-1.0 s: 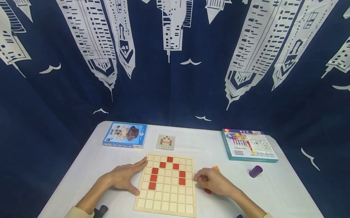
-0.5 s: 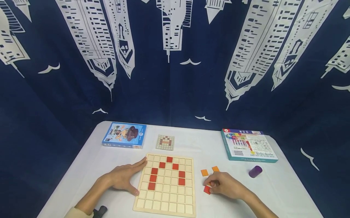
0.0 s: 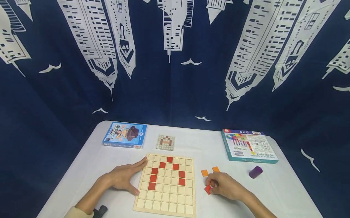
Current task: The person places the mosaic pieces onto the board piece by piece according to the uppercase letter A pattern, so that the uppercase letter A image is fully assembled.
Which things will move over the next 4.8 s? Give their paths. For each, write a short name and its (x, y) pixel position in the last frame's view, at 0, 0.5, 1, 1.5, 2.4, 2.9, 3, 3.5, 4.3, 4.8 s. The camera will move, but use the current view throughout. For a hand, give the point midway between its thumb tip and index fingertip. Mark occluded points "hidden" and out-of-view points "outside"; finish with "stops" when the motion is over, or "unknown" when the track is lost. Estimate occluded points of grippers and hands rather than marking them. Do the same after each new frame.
red square mosaic tile: (208, 190) (208, 190) (204, 189) (195, 187) (182, 190) stops
right hand: (212, 190) (213, 190) (208, 188) (200, 186) (187, 189) (186, 189) (186, 189) (185, 189) (192, 186) (205, 175)

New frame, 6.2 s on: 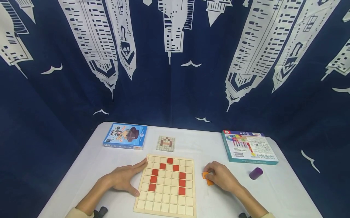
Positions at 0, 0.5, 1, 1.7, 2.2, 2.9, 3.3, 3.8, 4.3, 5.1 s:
orange square mosaic tile: (205, 175) (203, 176) (195, 176) (174, 179) (163, 179) stops
right hand: (208, 175) (207, 175) (199, 174) (177, 176) (166, 177) (163, 179) (163, 179) (163, 179) (164, 179) (183, 179)

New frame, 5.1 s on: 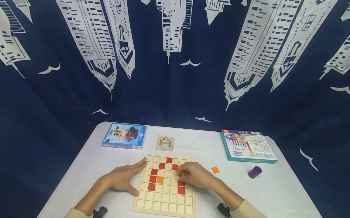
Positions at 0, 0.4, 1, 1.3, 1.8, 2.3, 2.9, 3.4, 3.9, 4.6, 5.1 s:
orange square mosaic tile: hidden hidden (209, 181) (209, 180) (207, 182) (201, 182) (186, 182) (172, 181) (167, 179) stops
right hand: (182, 178) (205, 179) (213, 181) (213, 181) (211, 181) (203, 180) (189, 180) (175, 179) (171, 177) stops

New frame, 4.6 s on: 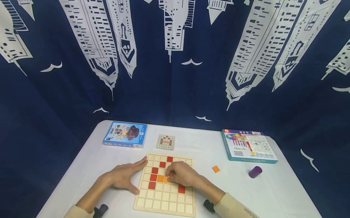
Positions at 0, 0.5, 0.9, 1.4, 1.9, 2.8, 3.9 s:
orange square mosaic tile: (216, 169) (216, 169) (216, 169) (216, 169) (216, 169) (213, 169) (182, 176)
right hand: (171, 179) (171, 178) (172, 177) (199, 169) (217, 165) (216, 170) (187, 175)

